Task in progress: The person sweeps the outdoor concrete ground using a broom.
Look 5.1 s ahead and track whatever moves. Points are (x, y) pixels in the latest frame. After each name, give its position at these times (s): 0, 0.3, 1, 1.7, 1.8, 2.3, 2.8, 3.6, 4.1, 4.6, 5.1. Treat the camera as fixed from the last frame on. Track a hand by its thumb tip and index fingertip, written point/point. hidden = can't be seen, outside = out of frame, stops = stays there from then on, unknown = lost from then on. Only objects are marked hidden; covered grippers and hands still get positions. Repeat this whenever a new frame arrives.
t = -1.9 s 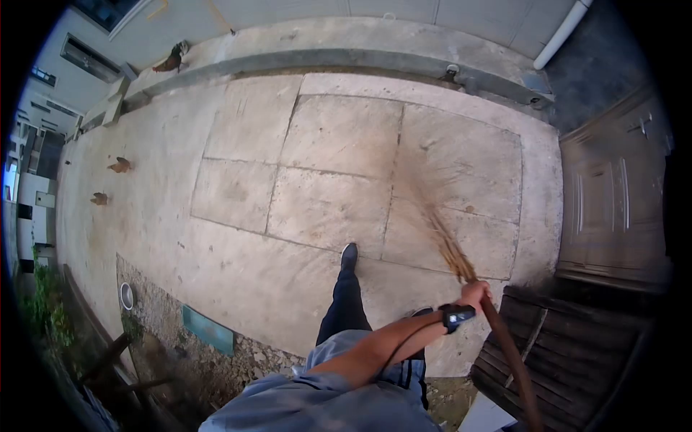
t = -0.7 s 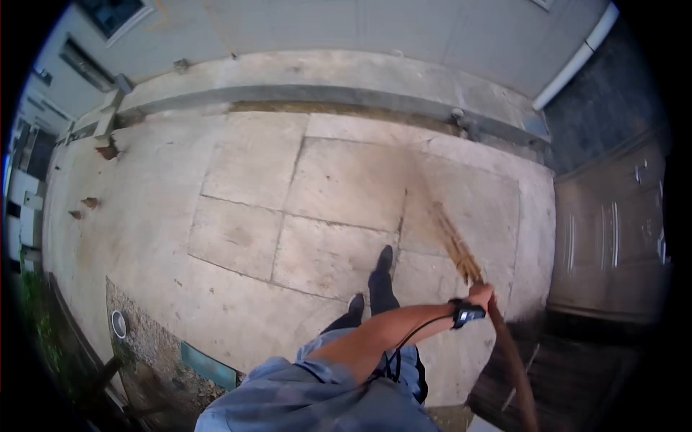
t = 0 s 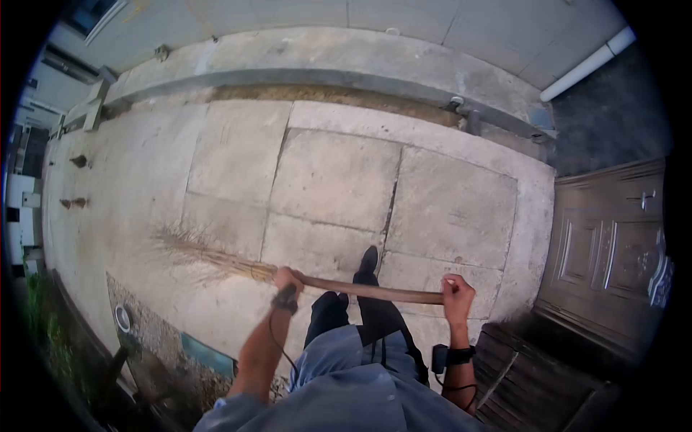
twig broom with wooden handle: (292, 278) (397, 257) (291, 185) (239, 218) (251, 214) (214, 153) (129, 182) (139, 101) (122, 132) (114, 155) (119, 139)
left hand: (301, 272)/(299, 273) (409, 251)/(407, 255) (316, 198)/(319, 197) (256, 220)/(256, 215) (276, 215)/(277, 213) (262, 151)/(262, 157) (146, 184)/(146, 185) (173, 97)/(174, 99) (135, 138)/(135, 139) (139, 175)/(137, 174) (155, 150)/(154, 151)
right hand: (451, 285)/(450, 282) (549, 336)/(551, 333) (437, 209)/(441, 202) (415, 220)/(416, 213) (431, 231)/(434, 228) (124, 189)/(141, 197) (158, 147)/(158, 145) (98, 50)/(107, 45) (155, 68)/(155, 68) (107, 91)/(107, 91) (86, 115)/(86, 115)

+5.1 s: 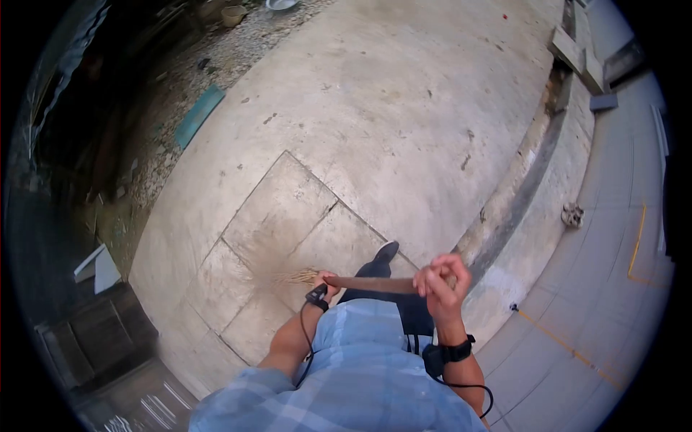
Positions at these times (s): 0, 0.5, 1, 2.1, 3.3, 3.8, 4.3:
twig broom with wooden handle: (331, 281) (390, 245) (539, 146) (472, 119) (430, 74) (470, 22) (472, 2)
left hand: (326, 274)/(324, 275) (377, 243)/(376, 247) (535, 156)/(536, 157) (458, 138)/(461, 139) (399, 113)/(400, 114) (473, 37)/(475, 38) (477, 11)/(478, 12)
right hand: (433, 272)/(436, 267) (505, 205)/(506, 200) (632, 198)/(634, 198) (563, 80)/(562, 78) (491, 20)/(488, 20) (548, 8)/(547, 9) (559, 2)/(559, 2)

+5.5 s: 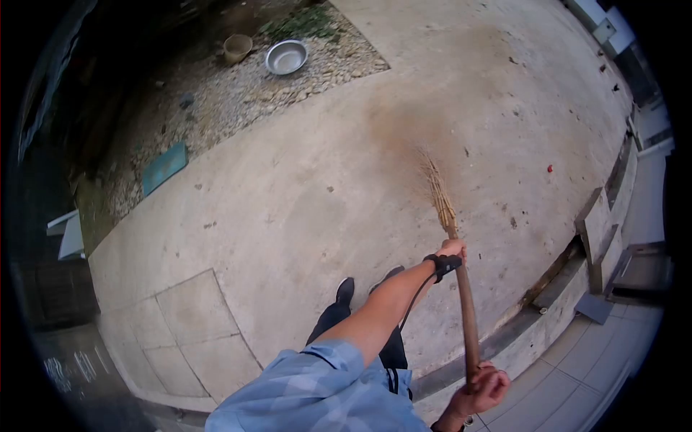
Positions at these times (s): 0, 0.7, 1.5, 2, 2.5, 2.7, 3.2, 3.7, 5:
twig broom with wooden handle: (455, 244) (378, 229) (508, 107) (496, 145) (497, 175) (532, 171) (541, 165) (411, 168) (451, 34)
left hand: (463, 246)/(463, 251) (344, 228)/(344, 227) (507, 132)/(508, 133) (475, 161)/(475, 162) (465, 200)/(461, 199) (517, 191)/(515, 191) (535, 177)/(531, 178) (400, 190)/(399, 182) (452, 52)/(451, 48)
right hand: (500, 377)/(498, 376) (496, 221)/(492, 219) (570, 153)/(568, 152) (596, 200)/(595, 199) (578, 181)/(575, 179) (620, 216)/(617, 216) (568, 320)/(573, 314) (214, 239)/(216, 244) (383, 50)/(386, 52)

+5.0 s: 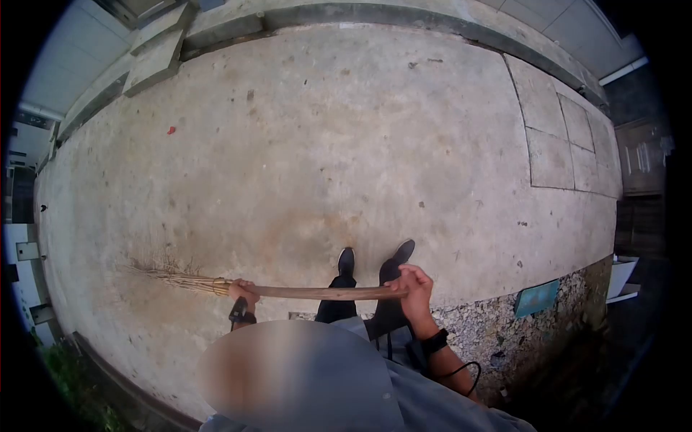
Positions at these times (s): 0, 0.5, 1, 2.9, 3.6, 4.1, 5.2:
twig broom with wooden handle: (249, 289) (441, 262) (489, 175) (421, 63) (572, 121) (531, 106) (509, 69)
left hand: (243, 277)/(242, 282) (444, 252)/(440, 256) (469, 184)/(466, 187) (368, 102)/(371, 101) (568, 130)/(567, 131) (516, 127)/(516, 128) (477, 94)/(477, 95)
right hand: (408, 271)/(404, 268) (561, 370)/(564, 365) (602, 260)/(604, 255) (524, 61)/(520, 61) (654, 186)/(654, 188) (621, 142)/(620, 142) (587, 72)/(585, 71)

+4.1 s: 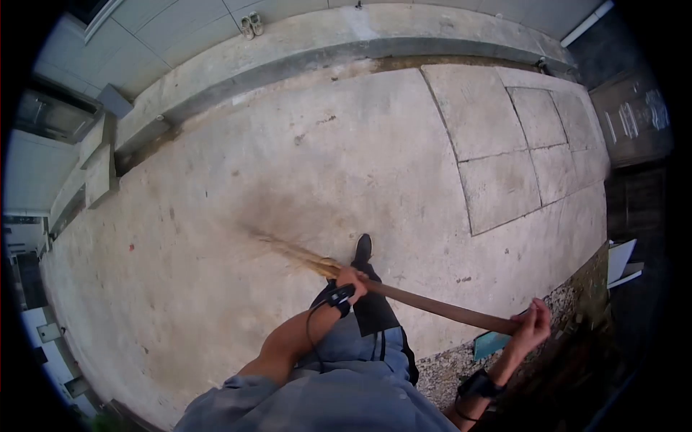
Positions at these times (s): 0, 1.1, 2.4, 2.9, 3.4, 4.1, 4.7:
twig broom with wooden handle: (349, 278) (291, 250) (171, 184) (188, 111) (157, 134) (158, 96) (111, 180)
left hand: (361, 272)/(361, 275) (300, 245)/(299, 248) (195, 196)/(194, 199) (220, 106)/(218, 111) (193, 147)/(196, 149) (173, 91)/(172, 94) (134, 186)/(134, 186)
right hand: (540, 309)/(541, 303) (475, 192)/(470, 189) (238, 82)/(238, 82) outside (164, 43)/(167, 42) outside (111, 105)/(112, 105)

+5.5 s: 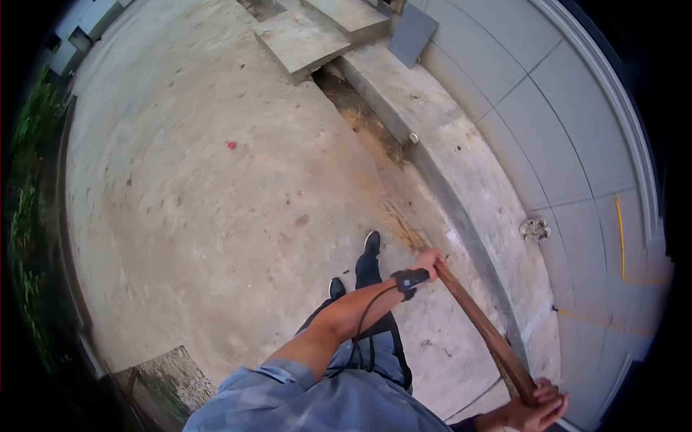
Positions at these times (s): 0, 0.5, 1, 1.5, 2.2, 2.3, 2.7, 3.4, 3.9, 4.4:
twig broom with wooden handle: (431, 259) (332, 183) (417, 143) (282, 90) (262, 109) (264, 115) (339, 137) (253, 28) (295, 55) (287, 22)
small red piece of litter: (231, 145) (231, 145) (231, 145) (231, 145) (231, 145) (231, 145) (231, 145) (174, 66) outside outside
left hand: (435, 255)/(433, 256) (325, 187)/(326, 187) (428, 157)/(426, 159) (296, 111)/(296, 114) (273, 138)/(271, 142) (272, 150)/(272, 155) (345, 193)/(349, 194) (264, 40)/(265, 41) (300, 82)/(302, 80) (300, 54)/(301, 55)
right hand: (558, 396)/(568, 388) (498, 223)/(496, 217) (620, 208)/(620, 203) (395, 48)/(396, 50) (382, 9)/(380, 9) (356, 8)/(353, 8) (327, 13)/(324, 15) outside outside outside

